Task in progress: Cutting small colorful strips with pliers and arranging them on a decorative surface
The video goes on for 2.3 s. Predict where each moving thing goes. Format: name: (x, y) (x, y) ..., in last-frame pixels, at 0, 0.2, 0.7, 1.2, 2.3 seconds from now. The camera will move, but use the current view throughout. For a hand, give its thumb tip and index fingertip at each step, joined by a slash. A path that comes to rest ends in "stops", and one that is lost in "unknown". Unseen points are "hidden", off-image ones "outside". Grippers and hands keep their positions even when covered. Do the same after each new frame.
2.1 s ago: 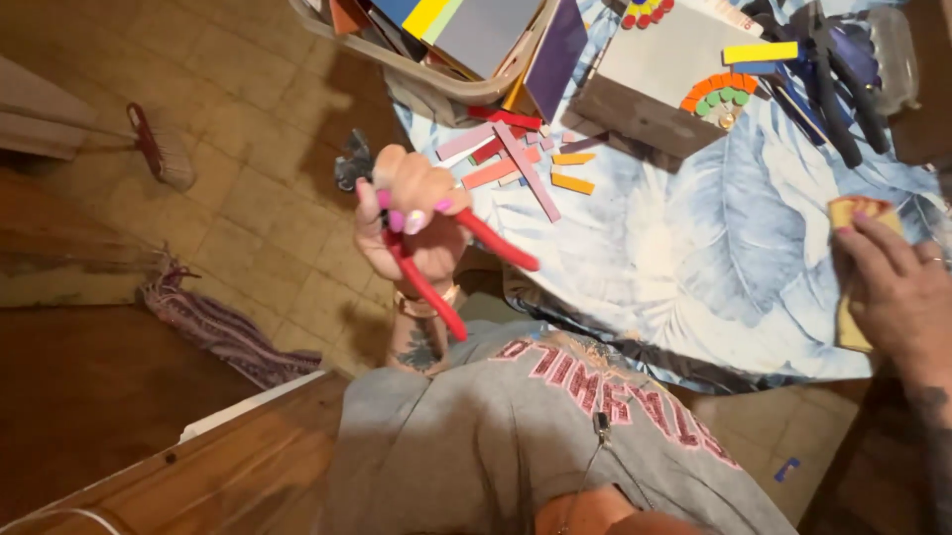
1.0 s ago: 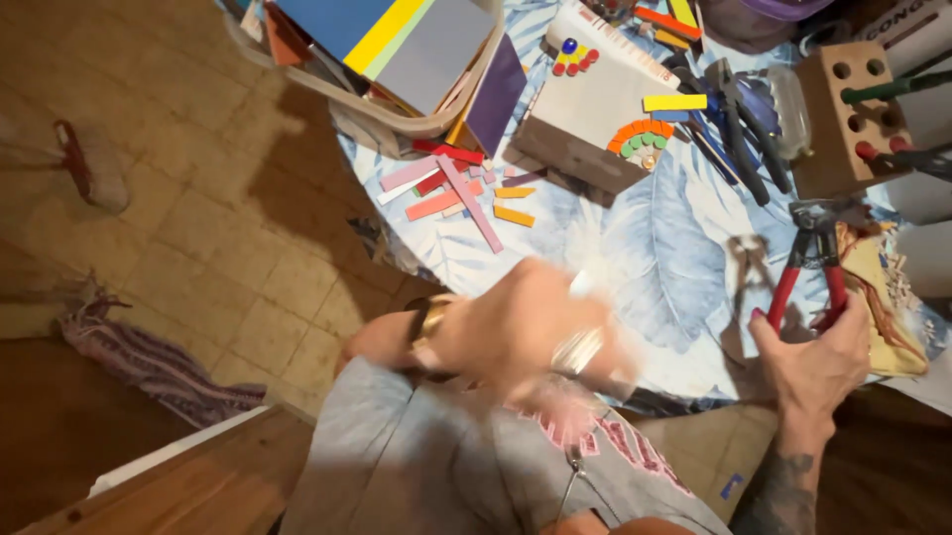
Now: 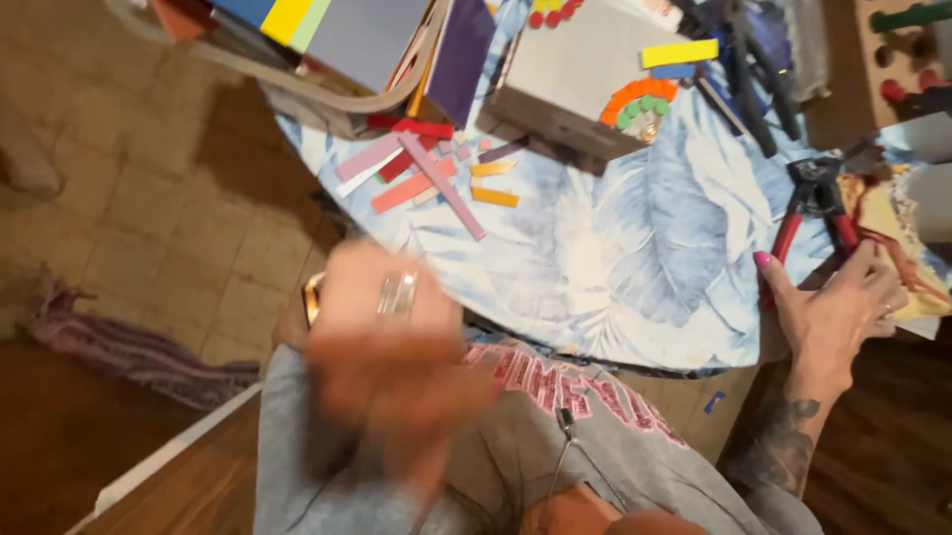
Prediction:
red-handled tile nippers: (814, 208) (854, 225) stops
left hand: (440, 441)/(471, 386) (503, 203)/(478, 183) (635, 277)/(624, 260) (638, 265)/(630, 260) (626, 283)/(589, 276)
right hand: (761, 257)/(863, 248) (782, 234)/(861, 226) (750, 29)/(733, 52) (709, 54)/(706, 59) (700, 68)/(703, 81)

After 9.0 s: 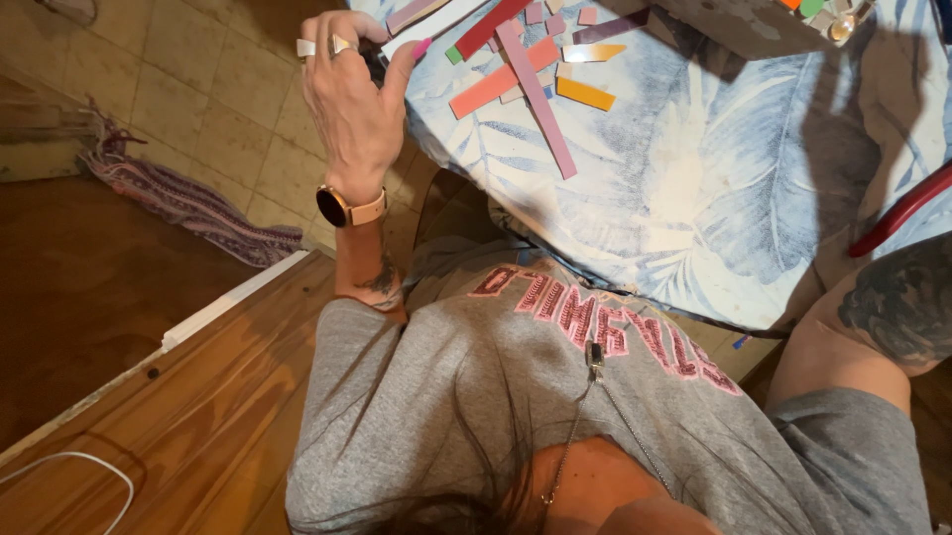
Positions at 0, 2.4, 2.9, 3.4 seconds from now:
left hand: (421, 38)/(378, 43) (600, 128)/(596, 113) (593, 131)/(594, 120) (589, 142)/(591, 133)

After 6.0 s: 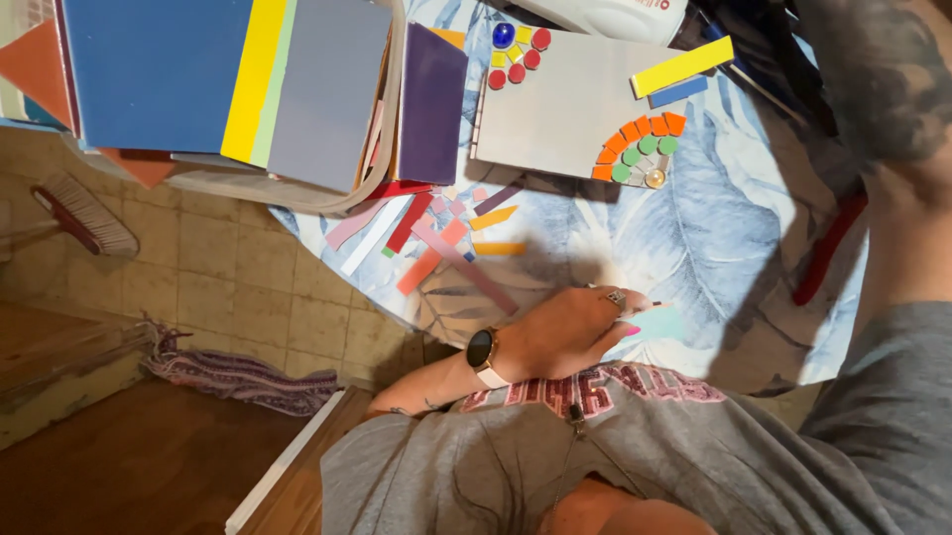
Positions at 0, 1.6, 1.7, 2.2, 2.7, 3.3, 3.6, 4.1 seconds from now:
red-handled tile nippers: (836, 238) (836, 238) (836, 238) (836, 238) (809, 271) (913, 271) (864, 286) (859, 209)
large mint green tile: (652, 321) (619, 292) (608, 295) (603, 322) (598, 355) hidden hidden hidden
small mint green tile piece: hidden hidden hidden (635, 323) (640, 337) (696, 360) (723, 361) hidden
left hand: (633, 326)/(643, 309) (610, 284)/(613, 275) (580, 283)/(596, 266) (645, 355)/(656, 311) (594, 352)/(603, 322) (699, 377)/(676, 355) (720, 369)/(716, 355) (739, 325)/(731, 316)

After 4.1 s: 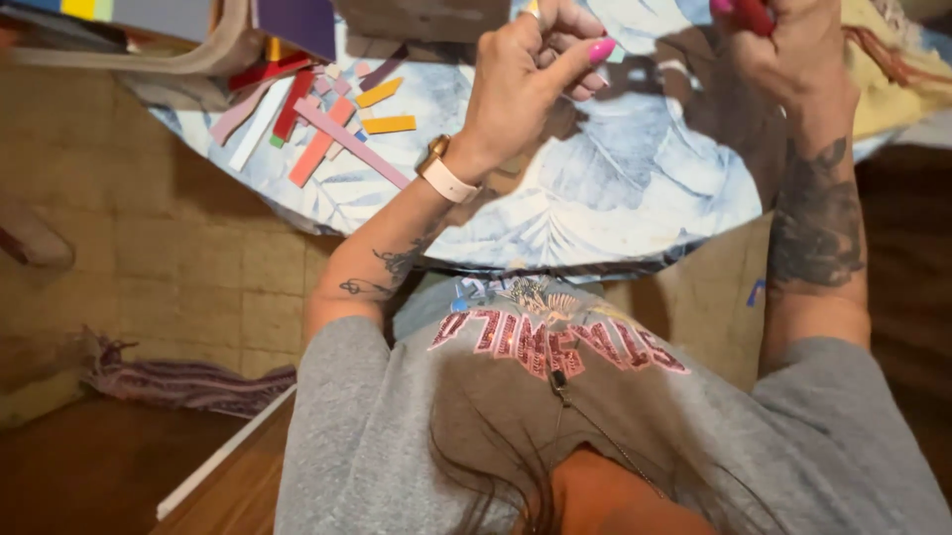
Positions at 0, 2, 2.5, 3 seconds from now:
red-handled tile nippers: (747, 12) hidden hidden (656, 40)
left hand: (607, 42)/(601, 42) (605, 59)/(606, 51) (603, 61)/(604, 56) (592, 52)/(594, 52)

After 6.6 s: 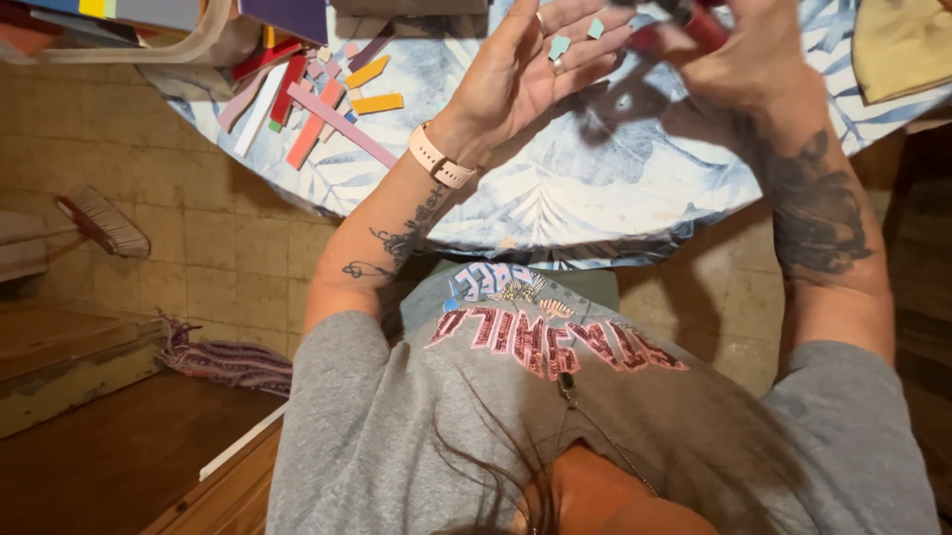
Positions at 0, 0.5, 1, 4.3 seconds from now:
red-handled tile nippers: (687, 15) (671, 17) (653, 19) hidden
left hand: outside/(592, 14) (558, 4)/(609, 15) (606, 54)/(609, 47) (561, 23)/(571, 44)

